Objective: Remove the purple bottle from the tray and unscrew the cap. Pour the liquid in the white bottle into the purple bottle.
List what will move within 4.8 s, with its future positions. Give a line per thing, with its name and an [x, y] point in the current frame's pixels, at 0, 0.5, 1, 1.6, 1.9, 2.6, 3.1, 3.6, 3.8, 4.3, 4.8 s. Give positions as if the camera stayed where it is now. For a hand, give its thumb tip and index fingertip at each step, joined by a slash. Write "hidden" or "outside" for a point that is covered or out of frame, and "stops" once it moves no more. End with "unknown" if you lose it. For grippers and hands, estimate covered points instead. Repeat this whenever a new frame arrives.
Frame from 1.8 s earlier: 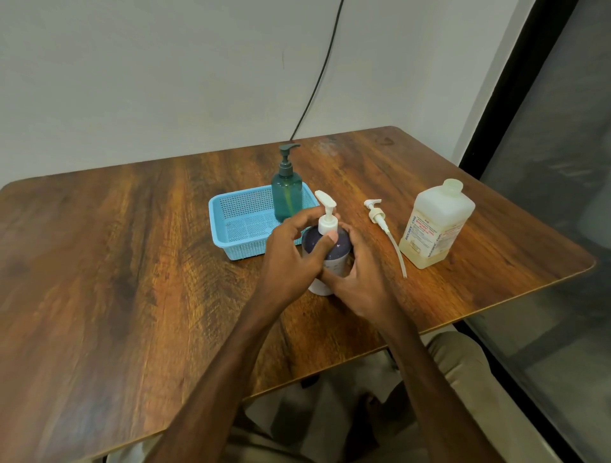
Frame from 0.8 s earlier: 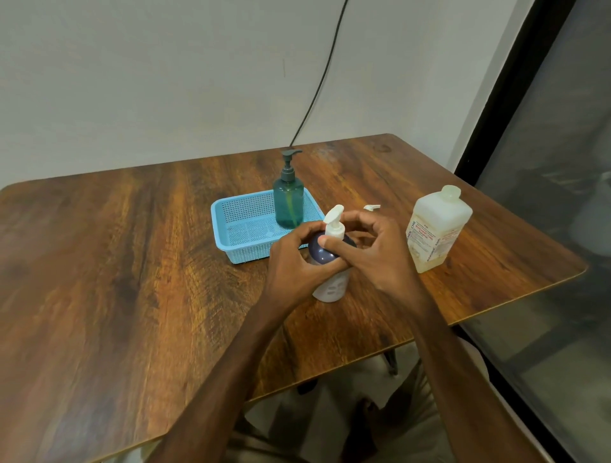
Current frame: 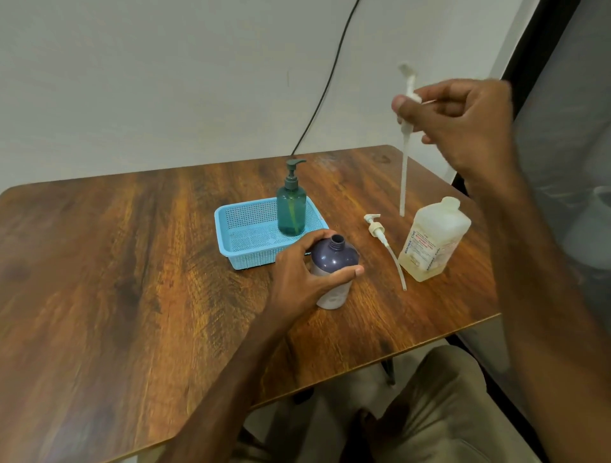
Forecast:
white pump cap with tube: [409, 116] [362, 257] [357, 255] stops
white rectangular labelled bottle: [434, 241] [434, 241] [434, 241] [437, 238] [438, 237] [420, 233] [403, 251] [404, 254] [405, 252] [408, 250] [410, 241]
left hand: [360, 268]/[335, 234] [357, 268]/[333, 233] [360, 270]/[333, 232] [360, 269]/[336, 232] [360, 270]/[335, 232] [357, 284]/[329, 236] [357, 286]/[336, 234] [355, 285]/[332, 233] [359, 286]/[334, 233] stops
right hand: [399, 94]/[408, 97] [354, 245]/[357, 248] [386, 244]/[395, 237] [429, 251]/[464, 234] [419, 250]/[455, 229] [397, 258]/[429, 231] [392, 289]/[419, 226] [394, 290]/[419, 224] [397, 290]/[422, 222] [404, 286]/[425, 219] [413, 279]/[424, 207]

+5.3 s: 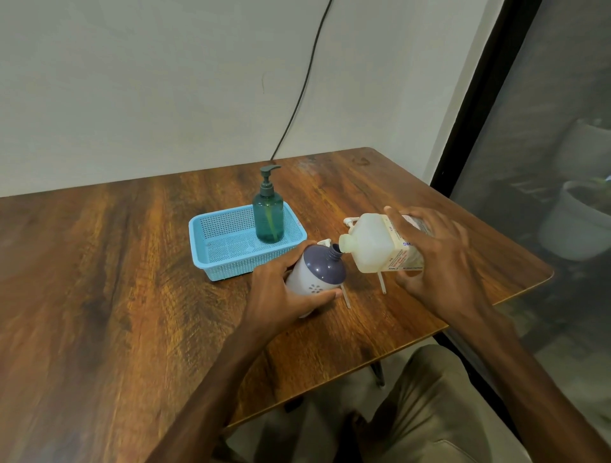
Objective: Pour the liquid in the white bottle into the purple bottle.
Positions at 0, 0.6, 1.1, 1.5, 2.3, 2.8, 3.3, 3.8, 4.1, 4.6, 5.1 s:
right hand: [393, 277]/[397, 205] [395, 274]/[395, 204] [396, 271]/[395, 204] stops

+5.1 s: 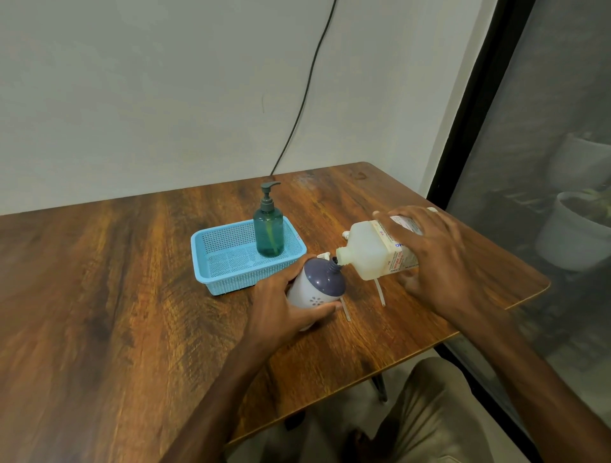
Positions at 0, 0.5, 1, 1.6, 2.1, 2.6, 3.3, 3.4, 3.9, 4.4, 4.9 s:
right hand: [394, 281]/[387, 214] [390, 280]/[387, 217] [391, 282]/[388, 218] [390, 278]/[385, 213] [389, 276]/[383, 210] stops

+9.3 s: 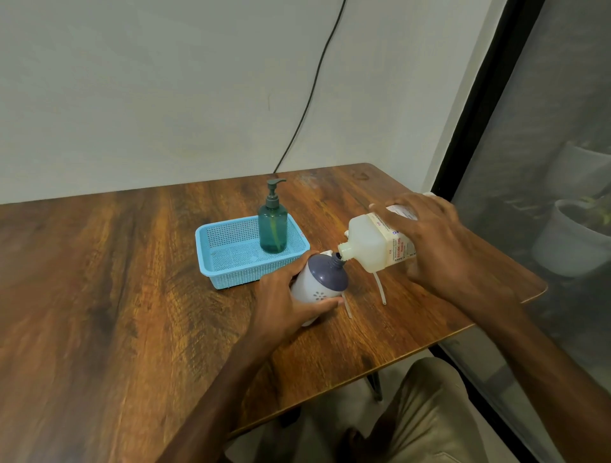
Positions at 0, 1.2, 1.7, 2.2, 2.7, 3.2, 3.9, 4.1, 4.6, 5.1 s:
white rectangular labelled bottle: [383, 239] [381, 237] [379, 237] [377, 235] [375, 234] [374, 232] [373, 231] [371, 229] [370, 227] [364, 225]
right hand: [397, 266]/[382, 208] [390, 257]/[377, 200] [395, 271]/[374, 207] [392, 277]/[371, 207] [383, 268]/[367, 202] [383, 262]/[366, 202] [397, 248]/[368, 203] [393, 242]/[365, 200] [388, 241]/[360, 200] [378, 240]/[349, 190]

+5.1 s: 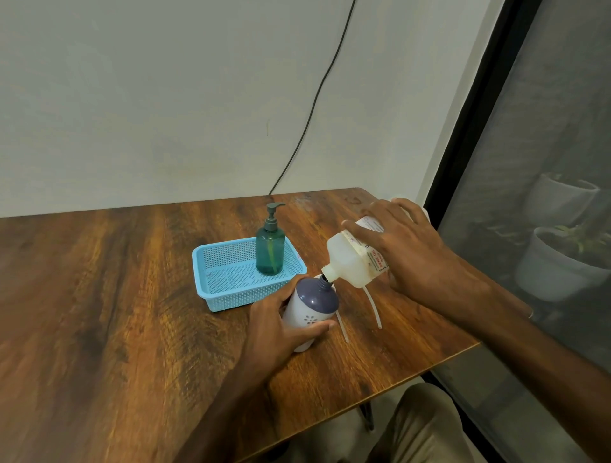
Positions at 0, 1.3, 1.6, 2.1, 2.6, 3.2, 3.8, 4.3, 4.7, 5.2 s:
purple and white bottle: [310, 309] [302, 313] [300, 314] stops
white rectangular labelled bottle: [363, 250] [340, 244] [335, 244] [326, 241] [320, 237] [315, 233] [310, 231] [311, 231] [360, 277] [408, 272]
left hand: [335, 329]/[309, 278] [325, 329]/[299, 282] [324, 328]/[301, 285] [322, 330]/[297, 288] [319, 330]/[292, 286] [318, 330]/[293, 288] [319, 329]/[292, 286] [319, 331]/[293, 286] [318, 330]/[292, 284] [313, 330]/[287, 286]
right hand: [376, 266]/[349, 217] [359, 253]/[316, 214] [355, 253]/[310, 214] [345, 253]/[299, 217] [340, 253]/[294, 218] [324, 240]/[285, 214] [323, 239]/[285, 216] [323, 242]/[284, 218] [371, 301]/[358, 252] [392, 285]/[413, 265]

